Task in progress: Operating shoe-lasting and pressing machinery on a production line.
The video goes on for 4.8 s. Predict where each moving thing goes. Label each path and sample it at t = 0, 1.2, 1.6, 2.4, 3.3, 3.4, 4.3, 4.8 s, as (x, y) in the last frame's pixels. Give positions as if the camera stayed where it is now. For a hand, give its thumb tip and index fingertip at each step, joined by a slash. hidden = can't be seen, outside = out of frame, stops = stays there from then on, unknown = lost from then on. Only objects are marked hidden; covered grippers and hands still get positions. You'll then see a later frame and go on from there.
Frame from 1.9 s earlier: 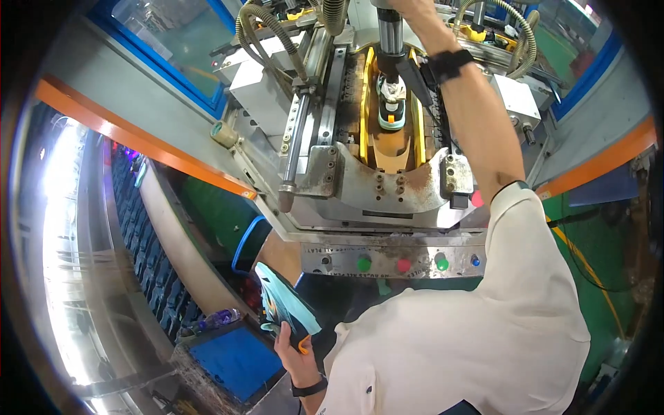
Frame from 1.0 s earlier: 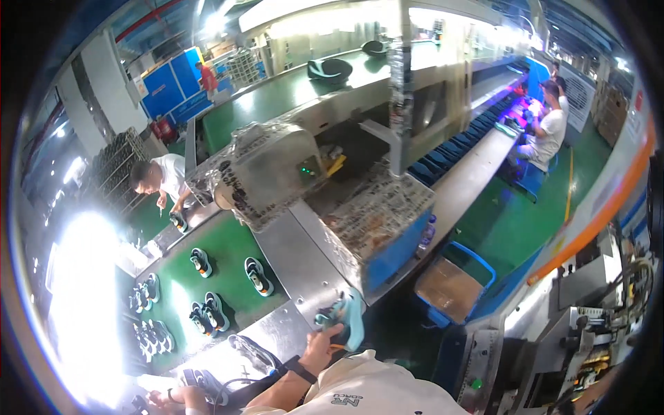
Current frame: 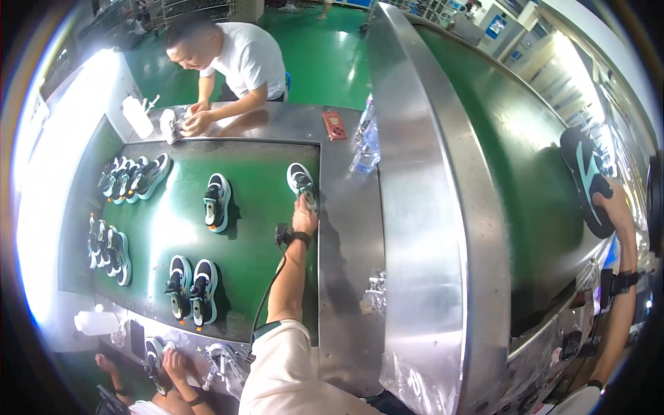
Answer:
black and mint sneaker: (302, 184) hidden hidden hidden (288, 190) stops
black and mint sneaker: outside outside outside outside outside outside (300, 303) (307, 282)
black and mint sneaker: (586, 182) outside hidden hidden outside stops
left hand: (311, 206)/(303, 194) outside unknown

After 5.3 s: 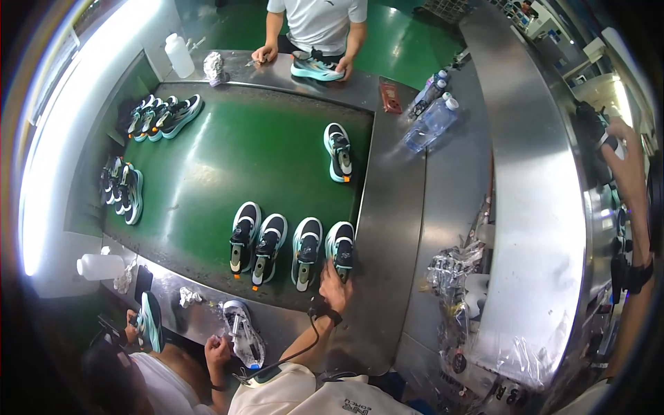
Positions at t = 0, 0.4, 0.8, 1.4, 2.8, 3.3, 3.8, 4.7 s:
black and mint sneaker: outside outside outside outside outside outside outside (354, 175)
black and mint sneaker: (599, 130) (625, 186) hidden outside outside outside outside hidden
left hand: (354, 279)/(338, 257) (354, 282)/(334, 259) outside outside outside outside outside (357, 179)/(349, 170)
right hand: (613, 154)/(616, 132) (644, 219)/(649, 194) unknown

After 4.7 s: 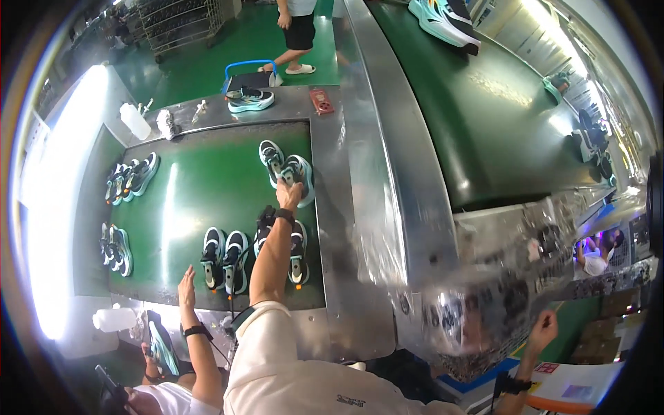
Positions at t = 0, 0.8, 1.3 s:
black and mint sneaker: (444, 23) (444, 23) (502, 54)
left hand: (300, 182)/(293, 177) (443, 4)/(413, 0) (492, 66)/(495, 44)
right hand: (543, 314)/(541, 315) (518, 318)/(527, 310) (515, 315)/(525, 309)

